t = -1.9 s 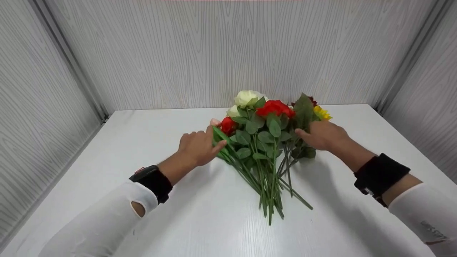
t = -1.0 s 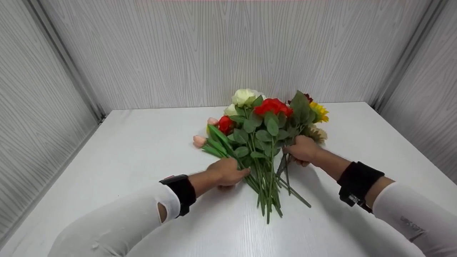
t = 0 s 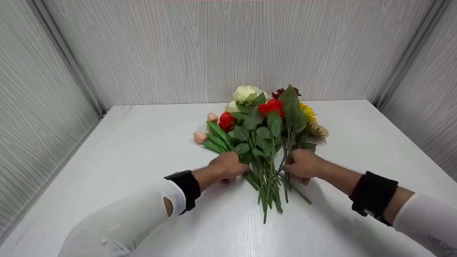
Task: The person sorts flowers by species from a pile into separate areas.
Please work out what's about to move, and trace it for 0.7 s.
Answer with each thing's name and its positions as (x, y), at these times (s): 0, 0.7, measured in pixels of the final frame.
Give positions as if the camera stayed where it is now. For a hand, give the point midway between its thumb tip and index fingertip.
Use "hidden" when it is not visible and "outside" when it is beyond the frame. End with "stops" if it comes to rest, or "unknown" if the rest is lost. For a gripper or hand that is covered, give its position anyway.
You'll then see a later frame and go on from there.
right hand: (285, 168) (282, 150)

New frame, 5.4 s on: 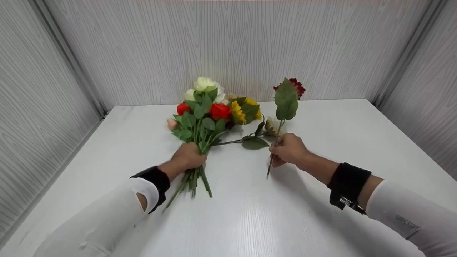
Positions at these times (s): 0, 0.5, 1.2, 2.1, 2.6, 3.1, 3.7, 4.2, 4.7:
dark red sunflower: (283, 116) (328, 124) (419, 128) hidden hidden outside outside outside outside
cream sunflower: (256, 136) (259, 141) (259, 148) stops
pale yellow-white rose: (200, 116) (201, 118) (203, 120) (211, 120) (215, 120) (215, 120) (213, 119) (215, 121) (220, 122)
left hand: (198, 154) (198, 155) (198, 155) (197, 154) (198, 154) (198, 155) (199, 152) (203, 156) (222, 126)
right hand: (267, 147) (305, 152) (380, 155) unknown

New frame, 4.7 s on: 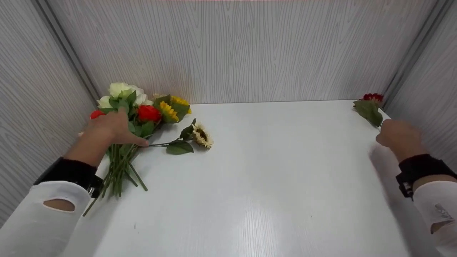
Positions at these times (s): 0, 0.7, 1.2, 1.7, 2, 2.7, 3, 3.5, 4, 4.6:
cream sunflower: (181, 141) (181, 141) (185, 143) (186, 150) (194, 139) (222, 115) (229, 112) (234, 116) (246, 110) (276, 86)
left hand: (134, 125) (165, 141) (168, 143) (166, 147) (174, 140) (207, 126) (226, 128) (239, 127) (236, 125) (210, 112)
right hand: (382, 137) (320, 118) (315, 126) (307, 128) (299, 137) (284, 137) (260, 149) (241, 167) (248, 159) (273, 134)

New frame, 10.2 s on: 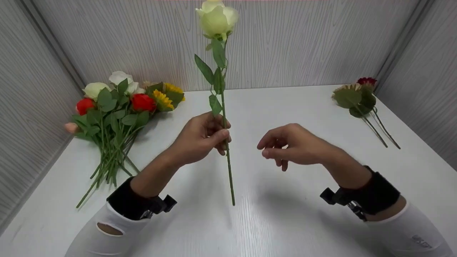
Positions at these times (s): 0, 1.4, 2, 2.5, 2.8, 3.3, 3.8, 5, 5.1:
pale yellow-white rose: (222, 93) (240, 111) (270, 98) (296, 99) (302, 106) (306, 120) stops
red rose: (126, 128) (126, 128) (126, 128) (126, 128) (126, 128) (126, 128) (123, 121) (157, 112) (160, 111)
left hand: (226, 128) (237, 140) (191, 113) (148, 119) (137, 125) (131, 132) (127, 127) (160, 97) (163, 97)
right hand: (259, 149) (252, 165) (273, 137) (296, 130) (305, 133) (313, 141) (314, 144) (304, 130) (301, 129)

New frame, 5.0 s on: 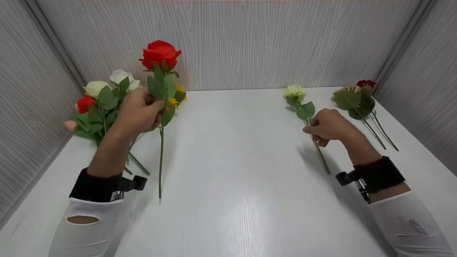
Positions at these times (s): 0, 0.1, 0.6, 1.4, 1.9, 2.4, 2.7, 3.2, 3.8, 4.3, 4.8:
red rose: (162, 111) (164, 110) (180, 113) (202, 114) (214, 118) (234, 111) (246, 113) (270, 112) (290, 115) (291, 122) (291, 123)
left hand: (161, 96) (165, 96) (181, 99) (204, 109) (207, 113) (204, 118) (197, 116) (175, 105) (162, 110) (156, 108) (145, 122)
right hand: (304, 131) (301, 130) (283, 136) (258, 168) (263, 175) (266, 164) (269, 156) (282, 145) (297, 141) (302, 145) (303, 146)

